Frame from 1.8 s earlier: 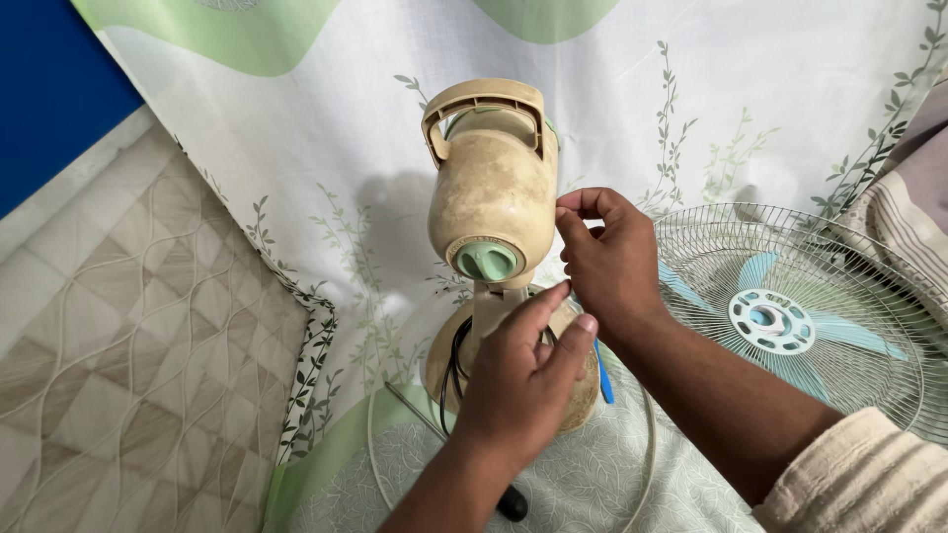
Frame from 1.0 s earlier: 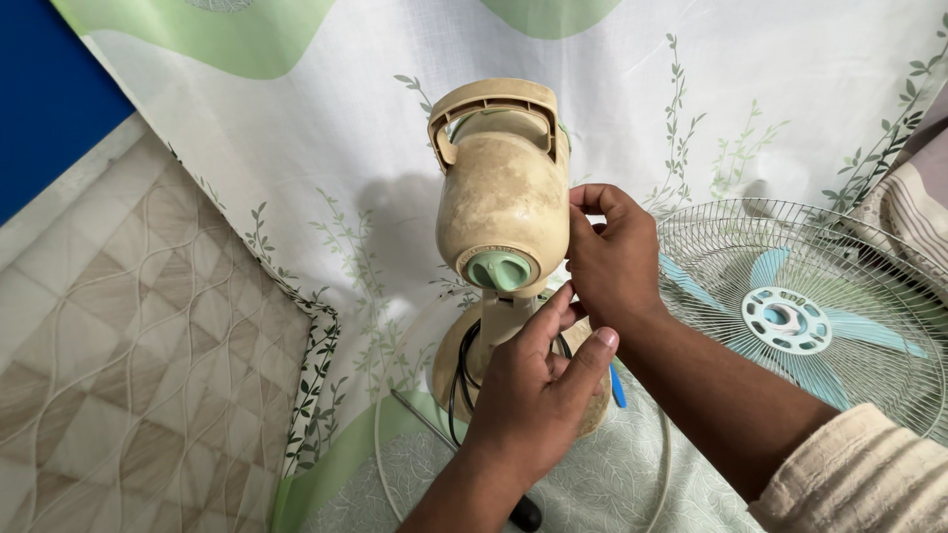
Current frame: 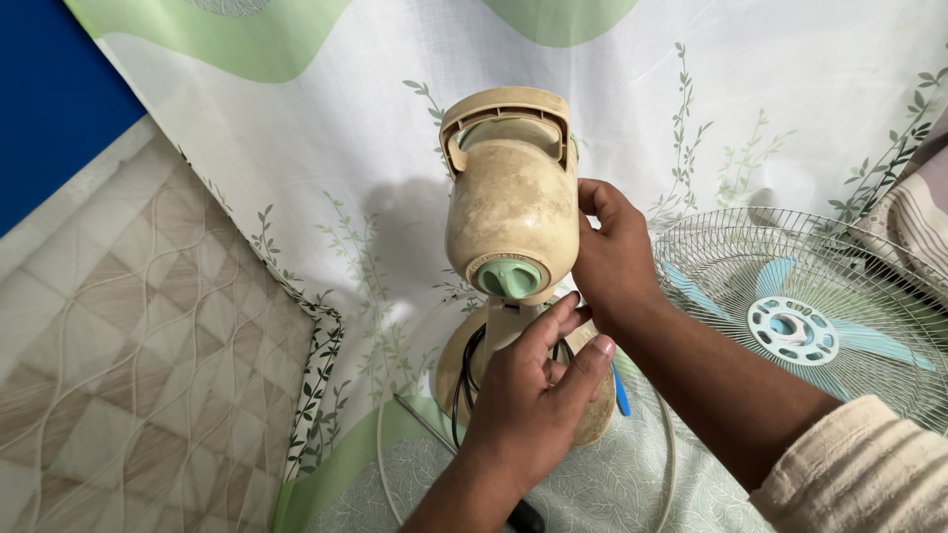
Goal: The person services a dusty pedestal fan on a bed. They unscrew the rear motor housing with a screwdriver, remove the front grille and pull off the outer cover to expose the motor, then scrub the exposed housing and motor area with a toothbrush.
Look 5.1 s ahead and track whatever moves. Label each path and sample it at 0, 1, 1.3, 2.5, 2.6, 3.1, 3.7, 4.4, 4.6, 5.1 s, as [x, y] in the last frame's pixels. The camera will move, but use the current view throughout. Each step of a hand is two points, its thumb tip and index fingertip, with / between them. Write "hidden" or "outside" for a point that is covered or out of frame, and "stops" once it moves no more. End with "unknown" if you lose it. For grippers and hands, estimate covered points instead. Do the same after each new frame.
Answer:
left hand: [605, 339]/[570, 296] [581, 364]/[554, 319] [569, 366]/[545, 324] [511, 438]/[506, 399] [514, 468]/[505, 436] [496, 505]/[486, 483] [516, 499]/[502, 484] [506, 525]/[494, 508] outside/[500, 516] unknown
right hand: [562, 204]/[560, 199] [559, 204]/[554, 191] [565, 207]/[555, 185] [516, 414]/[508, 402] [512, 439]/[507, 426] [504, 497]/[502, 478] [512, 515]/[507, 481] outside/[512, 479] outside/[517, 472] [518, 497]/[506, 475]

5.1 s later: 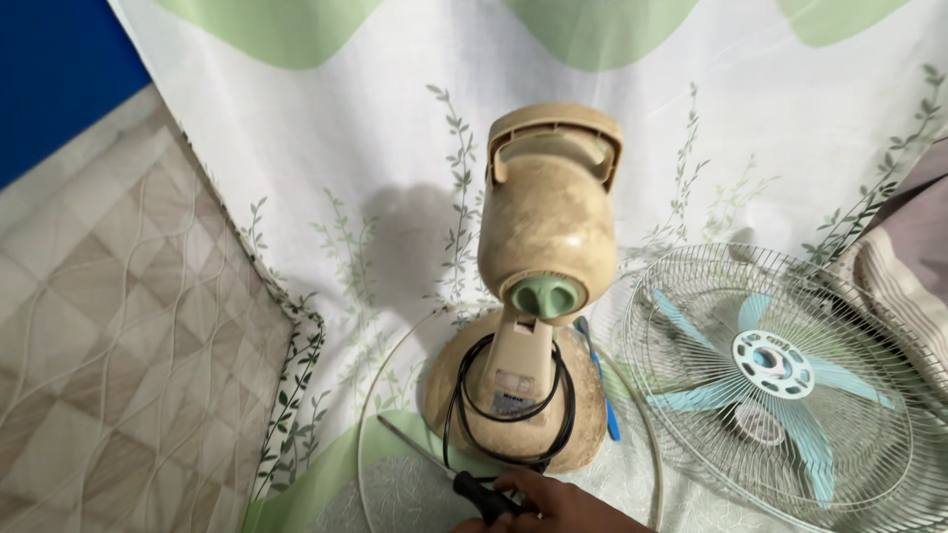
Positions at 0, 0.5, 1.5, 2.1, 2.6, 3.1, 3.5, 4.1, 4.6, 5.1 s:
black-handled screwdriver: [459, 480] [491, 430] [461, 418] [530, 502] [646, 531] [645, 449] [611, 419] [598, 406] [593, 398] [587, 388]
right hand: [517, 524]/[501, 499] [498, 459]/[499, 429] [469, 439]/[450, 397] outside/[533, 513] outside outside outside/[687, 520] outside/[672, 500] outside/[660, 490] outside/[656, 478]

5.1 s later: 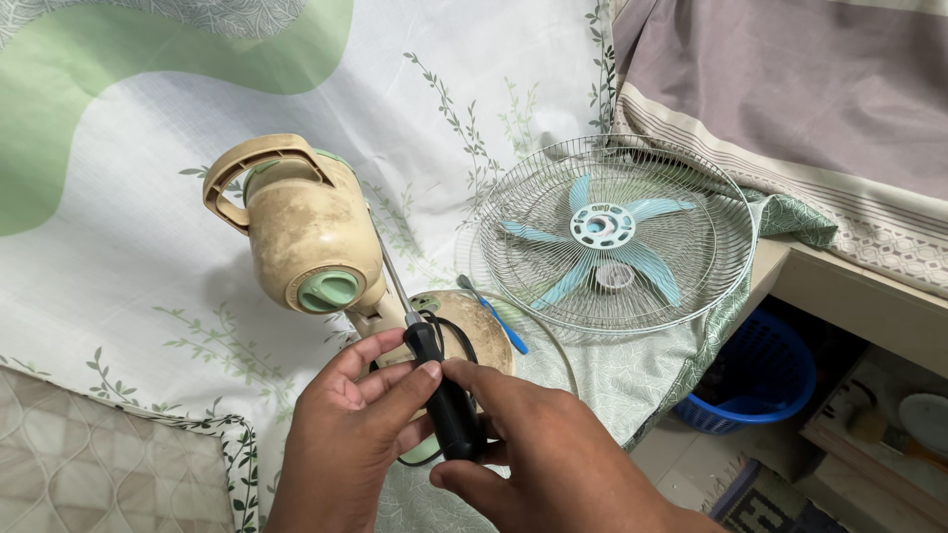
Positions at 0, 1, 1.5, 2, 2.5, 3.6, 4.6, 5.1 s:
black-handled screwdriver: [421, 335] [418, 334] [422, 330] [419, 328] [419, 320] [421, 317] [420, 317] [433, 309]
left hand: [423, 366]/[403, 343] [405, 352]/[421, 343] [408, 360]/[428, 355] [411, 354]/[424, 351] [407, 357]/[440, 361] [419, 356]/[451, 371] [425, 364]/[458, 372] [442, 358]/[475, 372]
right hand: [438, 485]/[439, 368] [431, 475]/[441, 375] [448, 461]/[445, 359] [439, 469]/[436, 359] [454, 458]/[443, 373] [457, 458]/[458, 346] [468, 430]/[481, 357] [486, 405]/[480, 353]

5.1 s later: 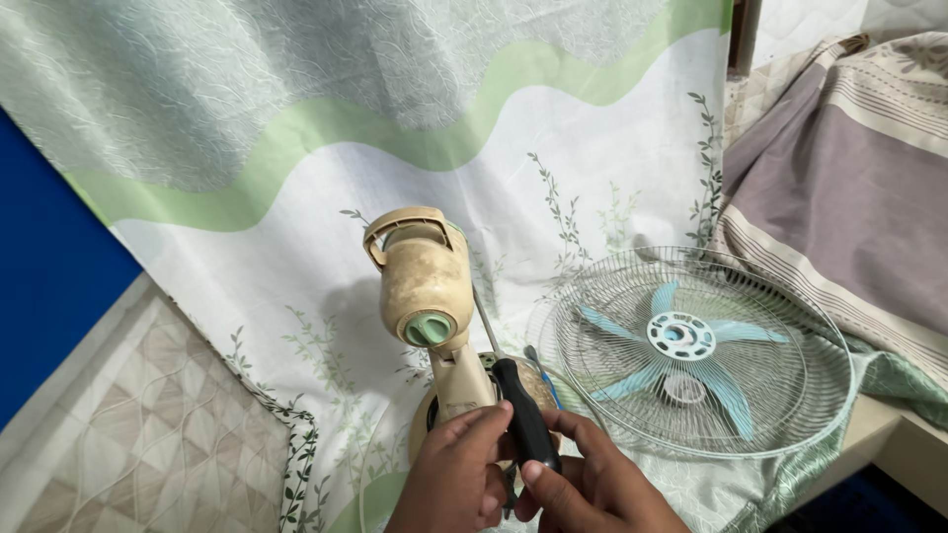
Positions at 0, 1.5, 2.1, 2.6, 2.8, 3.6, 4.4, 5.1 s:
left hand: [502, 410]/[525, 431] [518, 391]/[530, 431] [513, 383]/[522, 423] [488, 395]/[510, 424] [497, 394]/[508, 420] [504, 392]/[511, 420] [500, 419]/[510, 419] [491, 420]/[502, 435]
right hand: [528, 462]/[533, 417] [546, 452]/[547, 414] [508, 472]/[525, 415] [514, 456]/[521, 421] [504, 471]/[517, 423] [496, 476]/[500, 413] stops

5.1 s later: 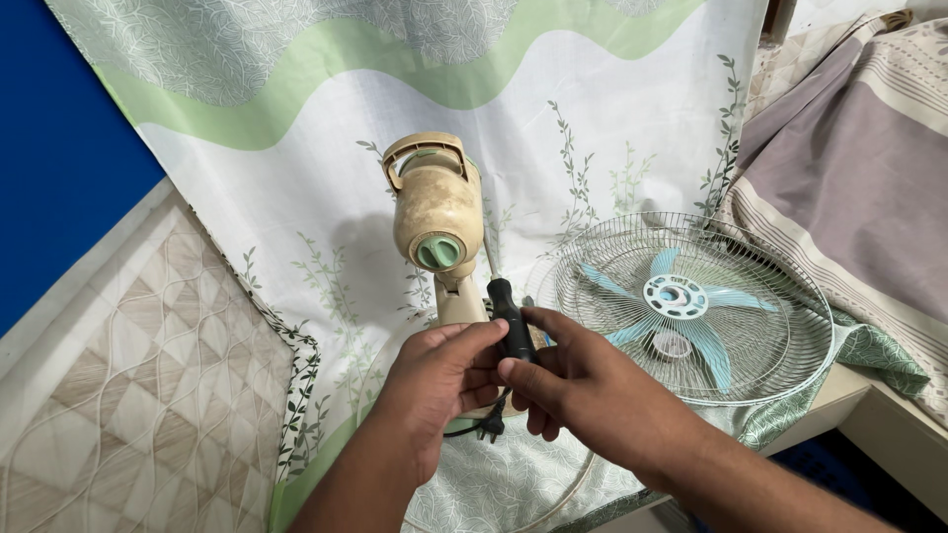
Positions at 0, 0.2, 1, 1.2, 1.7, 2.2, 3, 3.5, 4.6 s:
left hand: [494, 324]/[502, 342] [497, 322]/[501, 342] [484, 317]/[500, 338] [473, 318]/[502, 347] [485, 313]/[503, 338] [483, 316]/[499, 349] [487, 315]/[502, 345] [488, 308]/[495, 333] [476, 307]/[493, 343]
right hand: [499, 364]/[505, 319] [495, 367]/[512, 314] [491, 378]/[507, 319] [490, 375]/[501, 319] [483, 374]/[494, 321] stops

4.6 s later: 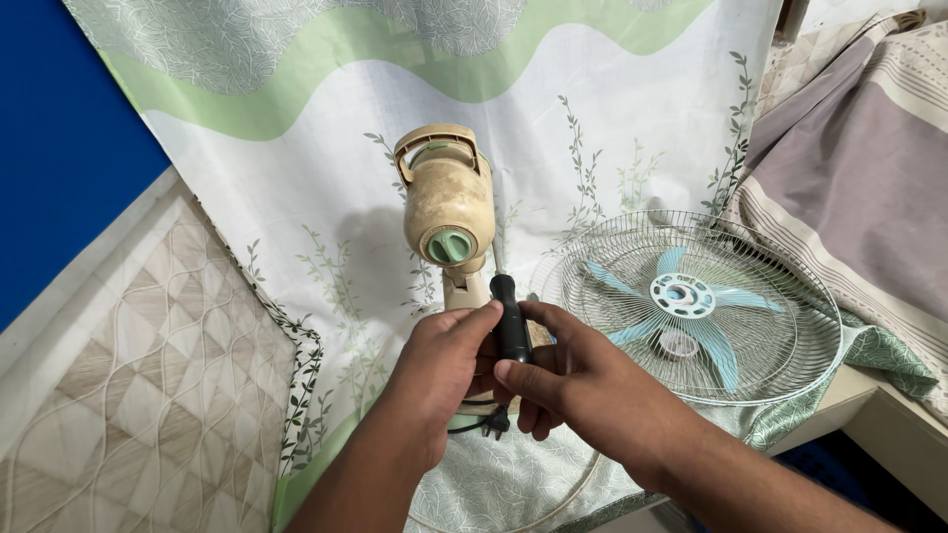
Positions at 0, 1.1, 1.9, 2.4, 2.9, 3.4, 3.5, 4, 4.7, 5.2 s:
right hand: [496, 367]/[502, 315] [495, 367]/[513, 312] [497, 387]/[512, 317] [505, 375]/[516, 315] [504, 389]/[523, 319] [505, 369]/[520, 326] [507, 367]/[518, 329] [496, 379]/[512, 334] [510, 373]/[510, 338] [515, 363]/[521, 345]

